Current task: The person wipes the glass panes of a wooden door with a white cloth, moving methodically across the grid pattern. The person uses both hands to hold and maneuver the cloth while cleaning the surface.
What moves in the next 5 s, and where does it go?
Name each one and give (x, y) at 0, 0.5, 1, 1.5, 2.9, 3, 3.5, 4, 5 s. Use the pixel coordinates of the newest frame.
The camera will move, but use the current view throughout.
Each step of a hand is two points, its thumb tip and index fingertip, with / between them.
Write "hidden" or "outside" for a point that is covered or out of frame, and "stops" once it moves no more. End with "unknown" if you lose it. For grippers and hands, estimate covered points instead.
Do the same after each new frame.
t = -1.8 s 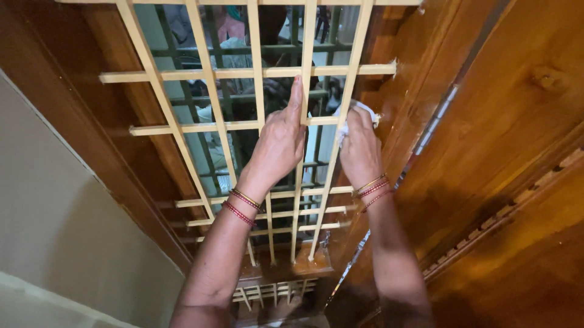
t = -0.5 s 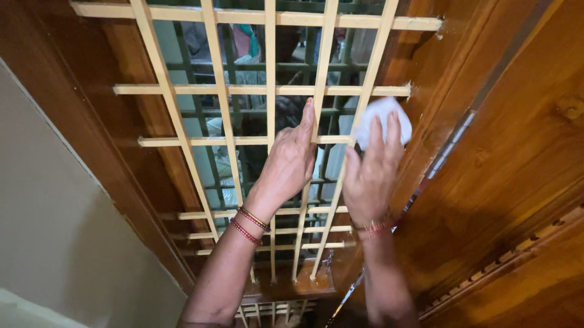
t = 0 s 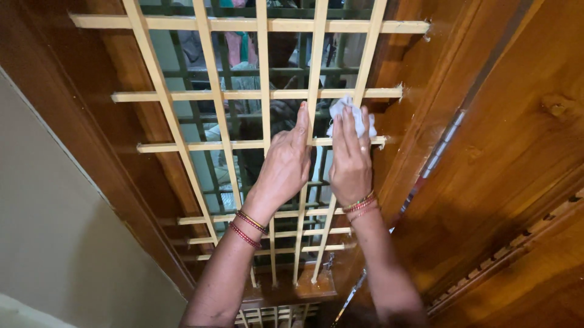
white cloth: (349, 115) (367, 105) (357, 92) (336, 87) (309, 134) (303, 133) (269, 137) (290, 134) (302, 146)
left hand: (307, 149)/(299, 102) (306, 148)/(300, 102) (307, 151)/(302, 104) (308, 157)/(302, 115) (265, 160)/(264, 131) (265, 160)/(265, 132) (268, 165)/(266, 147) (267, 162)/(264, 137) (269, 167)/(267, 138)
right hand: (343, 145)/(338, 118) (367, 130)/(371, 111) (359, 120)/(351, 104) (340, 120)/(330, 103) (314, 158)/(299, 140) (311, 157)/(298, 141) (284, 158)/(269, 144) (289, 167)/(292, 140) (289, 159)/(287, 138)

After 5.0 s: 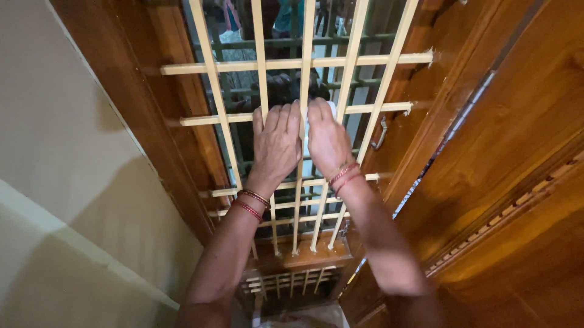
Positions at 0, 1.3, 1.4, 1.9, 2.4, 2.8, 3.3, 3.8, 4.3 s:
white cloth: (327, 109) (369, 110) (361, 114) (389, 92) (378, 106) (392, 99) (384, 114) (387, 118) (365, 158)
left hand: (295, 130)/(296, 100) (333, 124)/(352, 84) (333, 125)/(352, 85) (332, 121)/(354, 86) (333, 121)/(355, 87) (334, 123)/(356, 89) (335, 123)/(357, 90) (335, 125)/(354, 93) (337, 126)/(355, 96)
right hand: (314, 122)/(312, 102) (356, 127)/(354, 106) (367, 132)/(361, 108) (394, 108)/(401, 80) (386, 122)/(384, 91) (383, 116)/(386, 89) (383, 116)/(384, 98) (386, 134)/(398, 115) (362, 160)/(364, 154)

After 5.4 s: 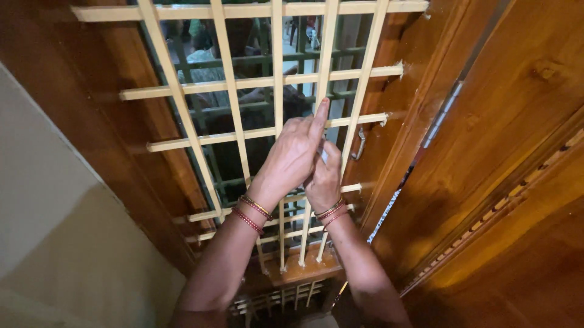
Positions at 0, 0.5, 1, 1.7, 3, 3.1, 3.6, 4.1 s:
white cloth: (324, 157) (338, 182) (303, 198) (296, 199) (283, 202) (285, 182) (268, 136) (262, 102)
left hand: (312, 142)/(322, 97) (313, 167)/(318, 135) (284, 183)/(287, 180) (277, 181)/(277, 174) (246, 180)/(238, 181) (248, 167)/(240, 165) (249, 139)/(243, 129) (264, 103)/(252, 82)
right hand: (304, 159)/(309, 141) (351, 177)/(346, 170) (317, 203)/(319, 176) (307, 191)/(298, 187) (314, 175)/(321, 172) (321, 154)/(325, 155) (297, 119)/(295, 115) (278, 110)/(272, 95)

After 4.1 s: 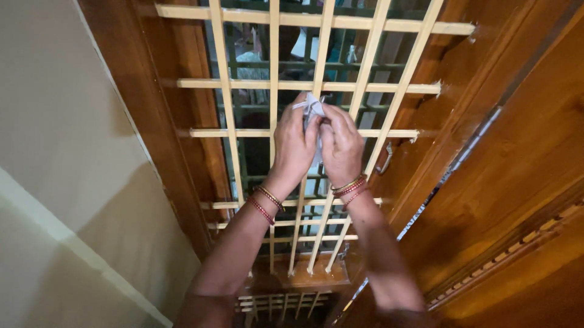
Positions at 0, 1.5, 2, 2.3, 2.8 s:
white cloth: (313, 114) (324, 132) (298, 116) (298, 123) (301, 124)
left hand: (315, 115)/(307, 95) (320, 128)/(315, 117) (285, 110)/(275, 96) (288, 117)/(277, 106) (291, 113)/(271, 92)
right hand: (327, 124)/(324, 109) (341, 126)/(372, 102) stops

